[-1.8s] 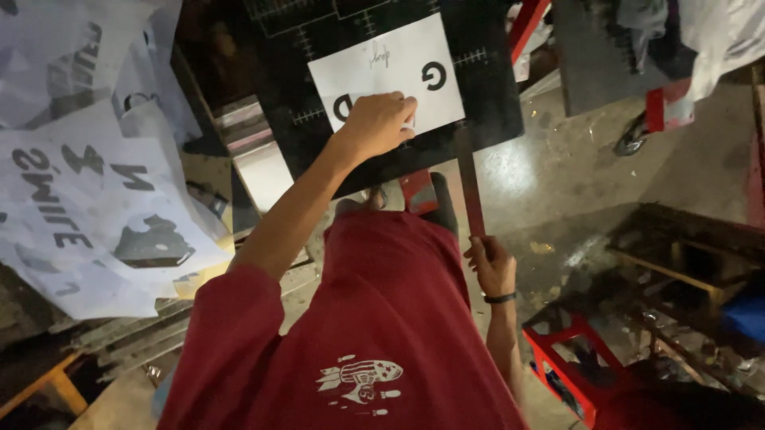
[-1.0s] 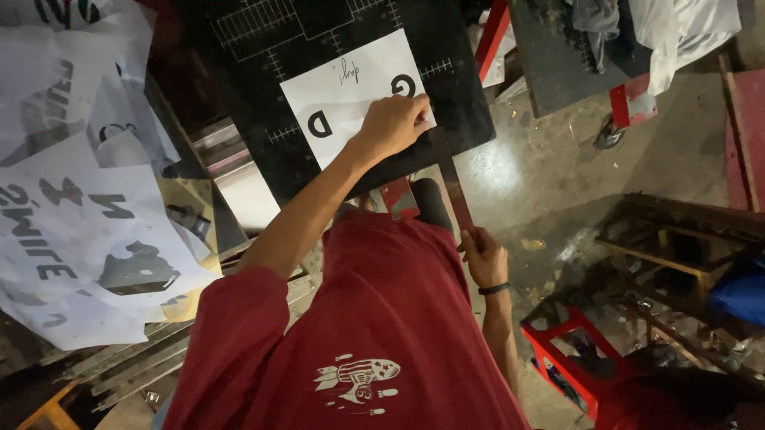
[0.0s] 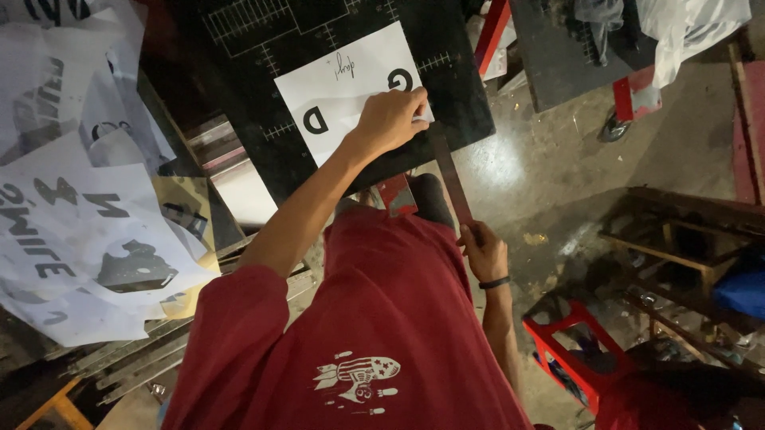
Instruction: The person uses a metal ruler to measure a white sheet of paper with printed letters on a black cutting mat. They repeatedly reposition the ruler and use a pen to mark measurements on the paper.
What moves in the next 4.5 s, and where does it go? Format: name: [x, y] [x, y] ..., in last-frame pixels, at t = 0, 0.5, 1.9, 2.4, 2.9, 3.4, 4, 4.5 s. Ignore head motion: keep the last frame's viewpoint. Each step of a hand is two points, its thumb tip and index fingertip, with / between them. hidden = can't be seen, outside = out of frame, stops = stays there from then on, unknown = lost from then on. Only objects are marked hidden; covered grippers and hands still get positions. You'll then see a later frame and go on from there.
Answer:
metal ruler: [451, 179] [450, 178] [473, 175] [449, 82] [442, 53] stops
left hand: [423, 125]/[416, 116] [422, 125]/[416, 116] [418, 128]/[415, 116] [416, 136]/[414, 128] stops
right hand: [463, 228]/[462, 228] [462, 227]/[461, 228] [468, 227]/[470, 239] [481, 141]/[487, 118] [488, 81]/[482, 78] [493, 74]/[481, 68] [497, 68]/[500, 90] [493, 63]/[499, 76]

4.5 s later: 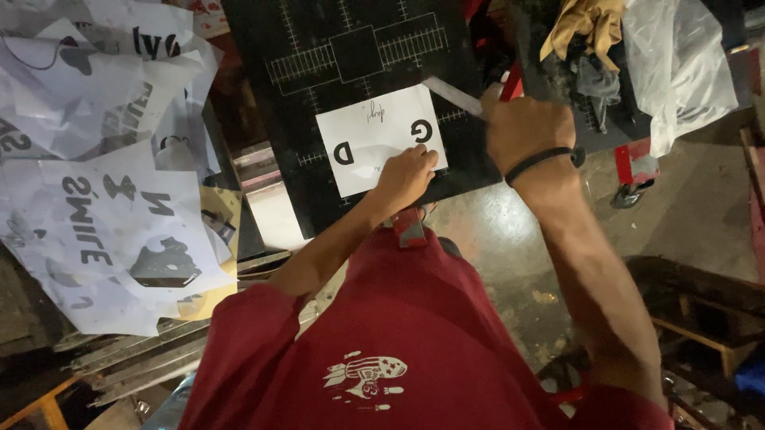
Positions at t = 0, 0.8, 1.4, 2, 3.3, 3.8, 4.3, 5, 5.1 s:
metal ruler: [463, 100] [450, 219] [452, 219] [452, 220] [452, 215] stops
right hand: [501, 115]/[506, 127] [461, 264]/[463, 267] [464, 264]/[465, 266] [465, 265]/[467, 266] [465, 262]/[467, 260] stops

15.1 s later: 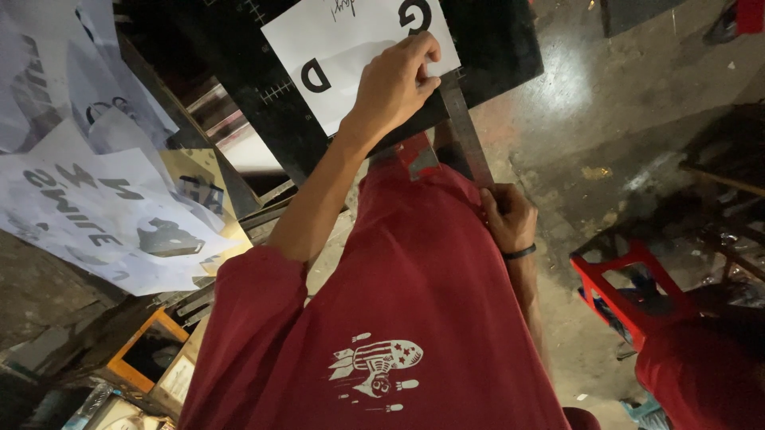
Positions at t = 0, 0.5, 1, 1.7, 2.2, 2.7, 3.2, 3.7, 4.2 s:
metal ruler: [466, 133] [466, 133] [466, 133] [458, 151] [419, 163] [422, 157] stops
left hand: [436, 80]/[431, 64] [435, 79]/[432, 65] [436, 80]/[432, 64] [426, 78]/[424, 60] [381, 103]/[375, 99] [385, 98]/[375, 96] [387, 102]/[376, 95] [381, 97]/[375, 96] [389, 104]/[376, 95]
right hand: [485, 191]/[487, 192] [485, 192]/[487, 192] [485, 191]/[488, 193] [479, 208]/[480, 211] [437, 221]/[443, 218] [434, 214]/[439, 212] [435, 212]/[441, 208] stops

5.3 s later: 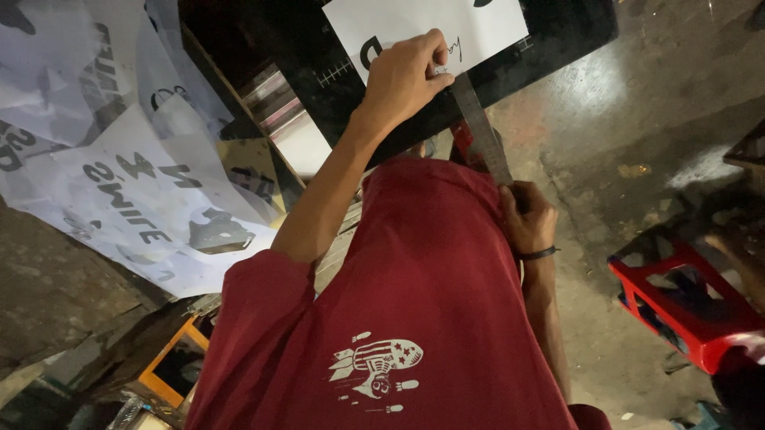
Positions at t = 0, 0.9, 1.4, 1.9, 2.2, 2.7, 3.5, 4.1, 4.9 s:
metal ruler: [483, 133] [481, 132] [510, 125] [538, 104] [540, 103] [538, 101] [539, 103] [538, 103] [451, 158]
left hand: [453, 78]/[440, 66] [450, 78]/[438, 67] [450, 75]/[436, 67] [449, 79]/[436, 67] [448, 78]/[435, 67] [448, 79]/[436, 67] [447, 79]/[435, 68] [446, 76]/[435, 69] [437, 87]/[436, 72]
right hand: [504, 190]/[507, 186] [502, 190]/[507, 186] [527, 180]/[529, 187] [553, 170]/[560, 176] [554, 169]/[562, 171] [552, 166]/[561, 168] [553, 166]/[560, 167] [554, 170]/[555, 171] [479, 210]/[484, 202]

